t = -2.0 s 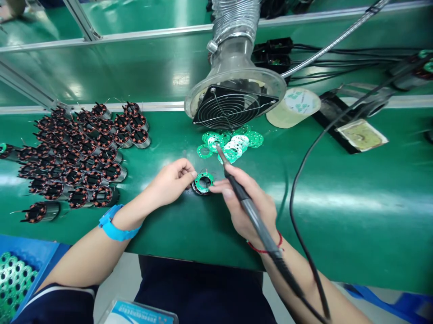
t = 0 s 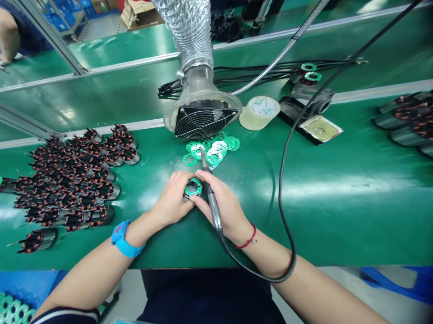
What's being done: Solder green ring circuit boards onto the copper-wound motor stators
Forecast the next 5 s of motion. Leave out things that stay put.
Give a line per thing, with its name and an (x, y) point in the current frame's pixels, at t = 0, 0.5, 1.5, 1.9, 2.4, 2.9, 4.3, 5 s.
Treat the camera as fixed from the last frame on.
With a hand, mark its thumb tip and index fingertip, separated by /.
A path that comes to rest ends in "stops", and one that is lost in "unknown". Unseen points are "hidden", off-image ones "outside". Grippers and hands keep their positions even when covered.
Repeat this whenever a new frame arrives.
soldering iron: (212, 200) (210, 199) (294, 144) (300, 147) (267, 161) (213, 176) (265, 197) (265, 196)
copper-wound stator with green ring board: (193, 188) (197, 187) (146, 107) (147, 102) (117, 121) stops
copper-wound motor stator: hidden hidden hidden hidden (132, 164) (180, 176) (189, 179) (189, 180)
green ring circuit board: hidden hidden hidden hidden hidden (207, 165) (207, 175) (207, 175)
left hand: (195, 196)/(199, 179) (192, 192)/(189, 173) (155, 124)/(145, 114) (147, 101)/(138, 98) (134, 172)/(136, 169) (171, 189)/(177, 168) (193, 188)/(194, 169) (193, 188)/(196, 170)
right hand: (193, 195)/(194, 172) (193, 188)/(195, 172) (277, 131)/(277, 114) (284, 131)/(285, 113) (249, 150)/(249, 138) (212, 173)/(205, 158) (231, 188)/(228, 183) (233, 189)/(229, 184)

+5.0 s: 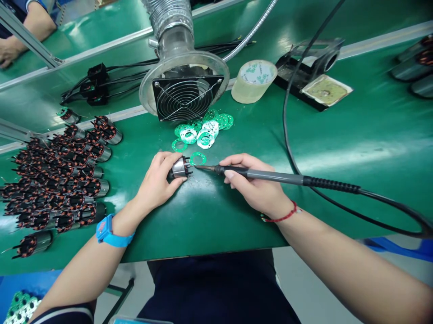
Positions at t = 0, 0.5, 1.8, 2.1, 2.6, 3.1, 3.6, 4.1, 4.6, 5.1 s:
soldering iron: (260, 175) (242, 188) (210, 194) (210, 190) (193, 193) (206, 201) (211, 196) (200, 192) (190, 199) (196, 200)
copper-wound motor stator: (179, 167) (179, 170) (182, 185) (181, 186) (181, 183) (184, 186) (186, 190) (183, 183) (174, 184) (175, 181)
green ring circuit board: (198, 160) (198, 160) (196, 181) (193, 182) (184, 178) (186, 182) (186, 186) (184, 179) (177, 181) (177, 176)
left hand: (184, 176)/(184, 156) (184, 177)/(184, 157) (184, 199)/(182, 179) (173, 193)/(178, 182) (183, 190)/(186, 171) (193, 192)/(193, 177) (185, 190)/(194, 176) (181, 196)/(182, 170) (175, 175)/(170, 178) (172, 175)/(169, 178)
right hand: (225, 171)/(220, 166) (218, 175)/(209, 157) (188, 195)/(189, 171) (189, 192)/(189, 167) (187, 184)/(172, 171) (197, 193)/(184, 174) (197, 189)/(191, 172) (191, 190)/(175, 168) (180, 193)/(162, 178) (183, 190)/(168, 178)

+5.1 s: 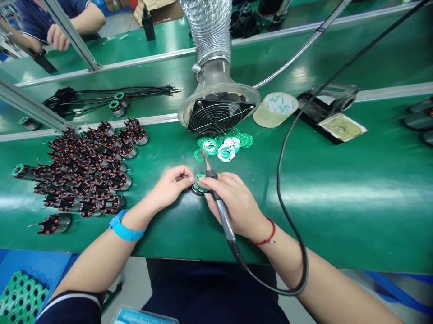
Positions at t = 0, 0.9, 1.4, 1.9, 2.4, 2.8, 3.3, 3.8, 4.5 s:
soldering iron: (220, 205) (255, 190) (228, 190) (219, 204) (258, 195) (263, 204) (223, 197) (226, 192) (224, 204)
copper-wound motor stator: (200, 185) (202, 186) (207, 181) (201, 189) (201, 187) (200, 187) (201, 186) (205, 182) (201, 185)
left hand: (197, 179)/(193, 182) (189, 177)/(188, 180) (198, 183)/(193, 181) (196, 181)/(195, 184) (189, 180)/(189, 182) (189, 179)/(189, 182) (189, 180)/(188, 182) (190, 185)/(187, 189) (193, 178)/(191, 181)
right hand: (207, 195)/(196, 181) (226, 183)/(227, 160) (208, 187)/(209, 164) (203, 197)/(193, 177) (227, 186)/(221, 172) (227, 192)/(217, 190) (205, 192)/(196, 172) (207, 189)/(206, 166) (211, 190)/(198, 179)

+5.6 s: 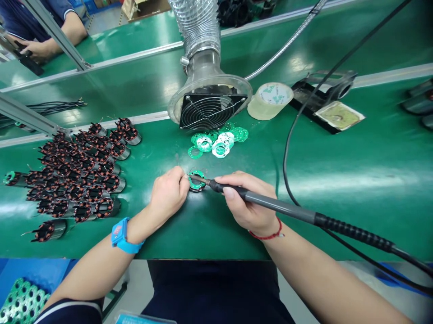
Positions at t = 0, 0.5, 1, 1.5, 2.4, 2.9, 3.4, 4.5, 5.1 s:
soldering iron: (260, 200) (222, 191) (225, 197) (217, 189) (267, 138) (291, 132) (302, 138) (222, 185) (283, 210)
copper-wound motor stator: (196, 182) (197, 185) (195, 185) (197, 186) (192, 176) (165, 82) (116, 107) stops
green ring circuit board: (196, 179) (197, 182) (195, 183) (199, 185) (191, 169) (165, 75) (112, 102) stops
copper-wound motor stator: hidden hidden hidden hidden hidden hidden (125, 150) (193, 185) (198, 191)
copper-wound motor stator: hidden hidden (128, 136) (128, 136) (128, 136) (133, 143) (137, 148) (144, 148) (144, 148)
left hand: (183, 176)/(181, 184) (182, 175)/(180, 184) (199, 189)/(196, 170) (200, 186)/(193, 164) (181, 170)/(178, 154) (164, 96)/(157, 93) (141, 139)/(136, 132) (193, 199)/(195, 178) (195, 198)/(206, 179)
right hand: (222, 186)/(214, 185) (203, 184)/(200, 162) (204, 182)/(201, 166) (198, 182)/(201, 162) (262, 129)/(259, 119) (280, 123)/(280, 105) (289, 123)/(288, 106) (214, 185)/(205, 171) (251, 199)/(246, 184)

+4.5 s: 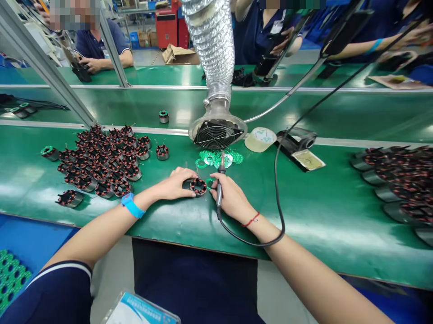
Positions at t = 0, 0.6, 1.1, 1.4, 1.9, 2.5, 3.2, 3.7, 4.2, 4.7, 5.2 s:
soldering iron: (220, 191) (262, 210) (243, 206) (263, 206) (259, 206) (260, 211) (261, 211) (260, 209) (255, 214) (257, 214) (251, 206)
green ring circuit board: (210, 189) (215, 181) stops
left hand: (195, 197)/(200, 181) (197, 196)/(208, 184) (201, 194)/(202, 178) stops
right hand: (213, 190)/(208, 178) (241, 200)/(238, 190) (226, 195)/(223, 181) (243, 195)/(234, 194) (239, 195)/(231, 193) (237, 199)/(230, 196) (240, 199)/(232, 196) (239, 197)/(232, 195) (235, 201)/(229, 198) (237, 201)/(232, 192) (234, 195)/(228, 181)

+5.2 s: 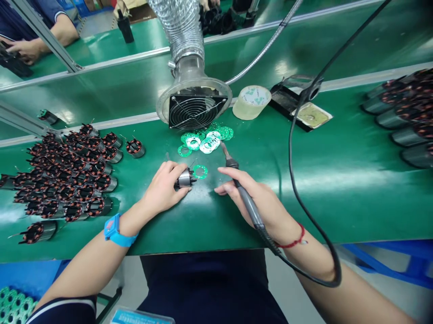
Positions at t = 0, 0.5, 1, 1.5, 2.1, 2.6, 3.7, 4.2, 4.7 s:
soldering iron: (246, 198) (226, 179) (215, 190) (192, 180) (204, 190) (218, 187) (203, 180) (207, 196) (244, 186)
copper-wound motor stator: (185, 179) (184, 183) (188, 188) (182, 182) (187, 183) stops
green ring circuit board: (200, 172) (195, 177) (204, 189) (185, 177) (188, 180) stops
left hand: (189, 186)/(189, 170) (191, 196)/(191, 176) (178, 184)/(186, 179) (181, 187)/(190, 173) (191, 191)/(195, 173) (199, 185)/(200, 172) (179, 178)/(178, 179) (180, 177)/(179, 180) (176, 178)/(175, 183)
right hand: (225, 186)/(215, 171) (201, 170)/(204, 156) (193, 196)/(201, 173) (187, 179)/(176, 163) (191, 189)/(187, 167) (203, 185)/(204, 168) (186, 184)/(187, 161) (194, 186)/(181, 175) (216, 182)/(209, 180)

